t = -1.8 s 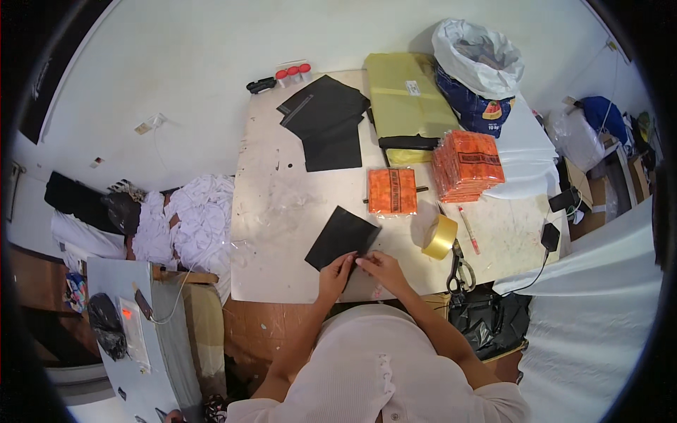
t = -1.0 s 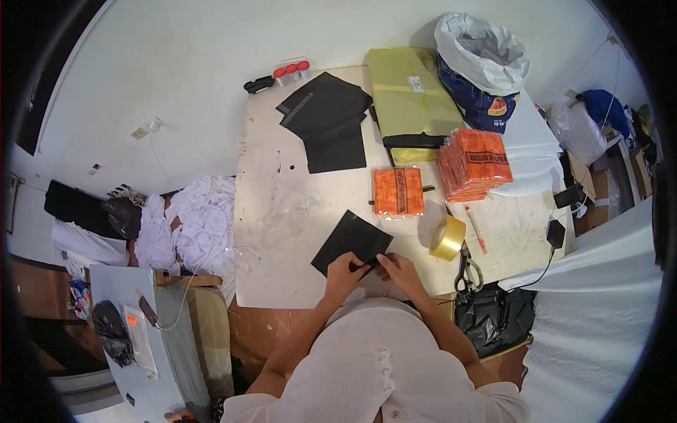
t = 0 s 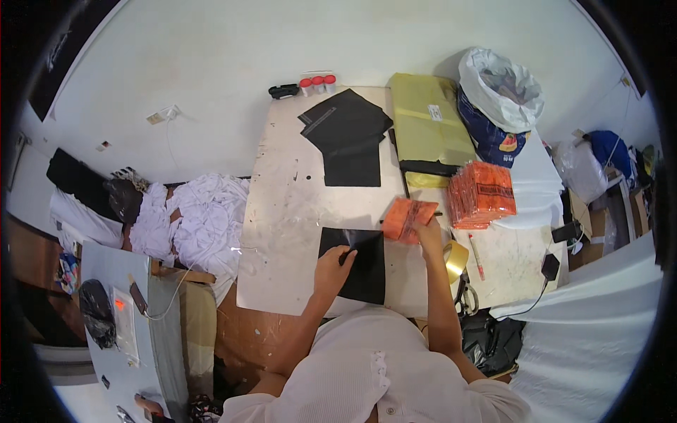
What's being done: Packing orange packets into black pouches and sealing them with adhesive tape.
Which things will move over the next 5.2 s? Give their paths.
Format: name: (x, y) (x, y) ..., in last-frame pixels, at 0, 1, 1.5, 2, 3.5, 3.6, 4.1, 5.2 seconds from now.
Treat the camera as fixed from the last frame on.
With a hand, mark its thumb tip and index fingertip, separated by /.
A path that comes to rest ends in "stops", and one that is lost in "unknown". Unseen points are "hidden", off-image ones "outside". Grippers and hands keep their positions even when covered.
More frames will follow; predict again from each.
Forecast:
black plastic pouch: (358, 262) (353, 242) (387, 258) (390, 255) (377, 224) (378, 232) (379, 256) (369, 267)
left hand: (353, 252)/(348, 250) (388, 257)/(382, 254) (320, 217)/(333, 202) (334, 220)/(355, 210) (308, 237)/(343, 216) (300, 244)/(332, 222) (345, 248)/(361, 246) (341, 253)/(349, 255)
right hand: (415, 222)/(423, 210) (386, 264)/(378, 255) (416, 244)/(395, 239) (417, 246)/(403, 237) (420, 230)/(411, 226) (418, 222)/(409, 227) (406, 236)/(415, 219) (396, 250)/(389, 254)

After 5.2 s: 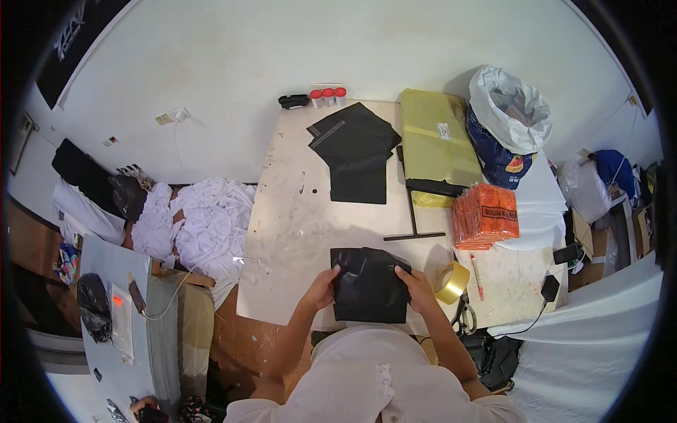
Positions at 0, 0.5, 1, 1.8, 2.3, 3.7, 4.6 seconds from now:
black plastic pouch: (370, 284) (373, 287) (373, 290) (370, 304) (371, 303) (372, 304) (368, 276)
left hand: (343, 269)/(350, 271) (348, 271)/(354, 274) (348, 273)/(349, 280) (331, 286)/(346, 286) (366, 265)/(370, 276) (354, 282)/(354, 284) (346, 254)/(355, 251)
right hand: (397, 269)/(391, 273) (391, 278)/(390, 276) (397, 279)/(392, 279) (406, 297)/(396, 297) (408, 298)/(402, 300) (391, 294)/(388, 288) (377, 269)/(390, 244)

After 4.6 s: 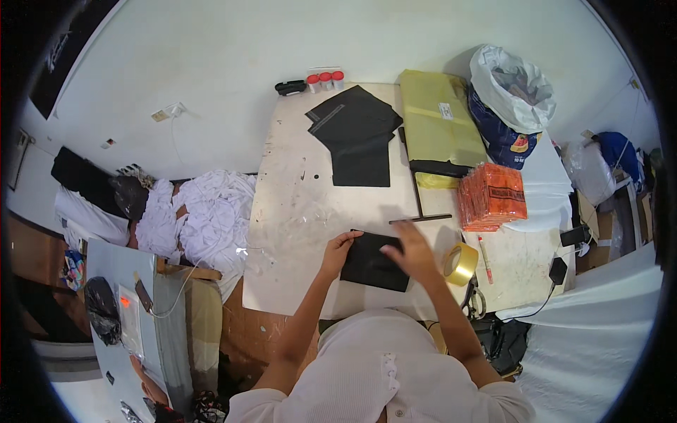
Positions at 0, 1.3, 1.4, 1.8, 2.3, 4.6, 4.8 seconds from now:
black plastic pouch: (374, 261) (399, 256) stops
T-shaped metal wrench: (417, 194) (403, 195) (402, 196) (423, 197) stops
roll of yellowish clear tape: (461, 264) (461, 264) (461, 264) (461, 264) (449, 270) (438, 303) (439, 299)
large black-handled scissors: (474, 295) (474, 295) (474, 295) (474, 295) (474, 295) (443, 296) (461, 278)
left hand: (351, 240)/(360, 236) (392, 259)/(395, 246) (396, 259)/(398, 245) (401, 258)/(401, 245) (438, 258)/(442, 261) (439, 223)/(439, 238) (455, 240)/(452, 257)
right hand: (383, 254)/(396, 228) (398, 212)/(407, 213) (395, 215)/(404, 215) (423, 232)/(428, 230) (436, 286)/(439, 273) (420, 325)/(431, 308) (420, 313)/(436, 307)

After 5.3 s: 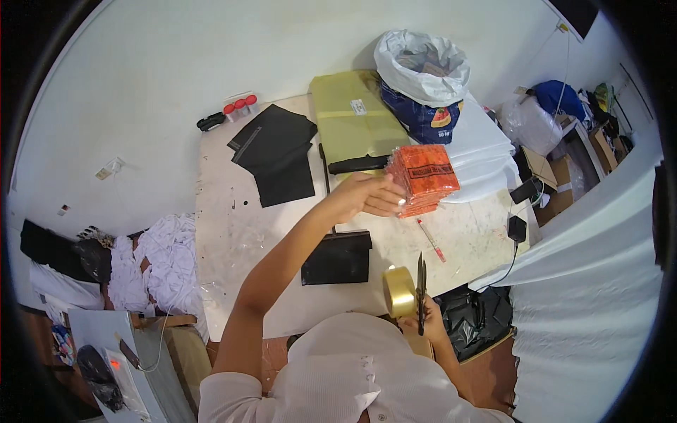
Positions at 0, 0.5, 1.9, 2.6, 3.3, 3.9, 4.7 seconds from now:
roll of yellowish clear tape: (399, 292) (412, 248) stops
large black-handled scissors: (421, 294) (464, 291) (443, 263) (437, 271) stops
strip of clear tape: (394, 235) (416, 239) (414, 213) (402, 249) (345, 272) (337, 268) (330, 258)
left hand: (388, 176)/(396, 194) (447, 208)/(443, 224) (409, 160)/(430, 194) (326, 202)/(395, 225) (301, 313)/(329, 260) (303, 286)/(312, 275) (301, 267)/(302, 257)
right hand: (399, 320)/(408, 301) (453, 322)/(470, 306) (444, 289)/(456, 281) (426, 250)/(399, 257) (370, 283)/(360, 267) (364, 257)/(362, 259) (357, 253)/(362, 237)

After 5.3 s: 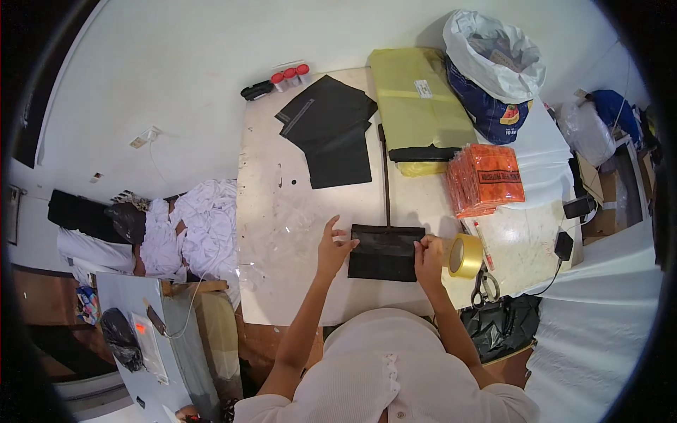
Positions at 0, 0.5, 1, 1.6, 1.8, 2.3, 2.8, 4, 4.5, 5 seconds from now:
black plastic pouch: (385, 254) (385, 254) (385, 254) (385, 254) (391, 253) (390, 261) (382, 271) (378, 280) (379, 292) (378, 291)
left hand: (357, 241)/(339, 218) (359, 241)/(341, 218) (366, 250)/(365, 233) (382, 258)/(379, 235) (384, 244)/(382, 229) (383, 247)/(377, 233) (375, 254)/(376, 254) (364, 267)/(366, 271) (350, 281)/(361, 274) (346, 273)/(360, 268)
right hand: (418, 243)/(424, 243) (416, 242)/(420, 242) (403, 252)/(407, 236) (401, 270)/(425, 244) (404, 296)/(416, 274) (406, 273)/(417, 256) (396, 261)/(391, 254) (403, 261)/(400, 263) (412, 272)/(398, 267) (411, 273)/(402, 276)

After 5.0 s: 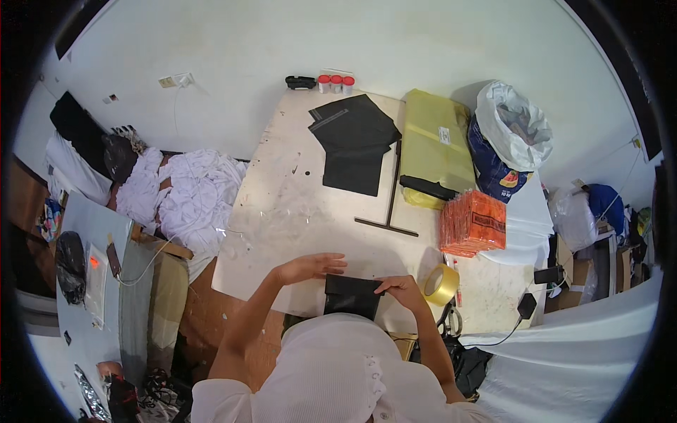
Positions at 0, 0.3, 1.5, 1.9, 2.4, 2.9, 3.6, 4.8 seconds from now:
black plastic pouch: (352, 296) (352, 299) (359, 282) (364, 263) stops
T-shaped metal wrench: (392, 200) (392, 200) (392, 200) (392, 200) (392, 198) (383, 209) stops
roll of yellowish clear tape: (441, 284) (441, 284) (441, 284) (441, 284) (441, 284) (441, 284) (440, 286) (408, 307)
left hand: (330, 269)/(344, 269) (358, 283)/(352, 286) (337, 266)/(340, 252) (366, 267)/(375, 249) (376, 275)/(382, 256) (380, 274)/(384, 258) (411, 285)/(413, 267) (413, 297)/(413, 291)
right hand: (385, 290)/(377, 289) (387, 292)/(379, 292) (389, 275)/(386, 276) (390, 259)/(385, 256) (388, 220)/(396, 223) (374, 233)/(381, 237) (440, 291)/(443, 286) (392, 322)/(396, 309)

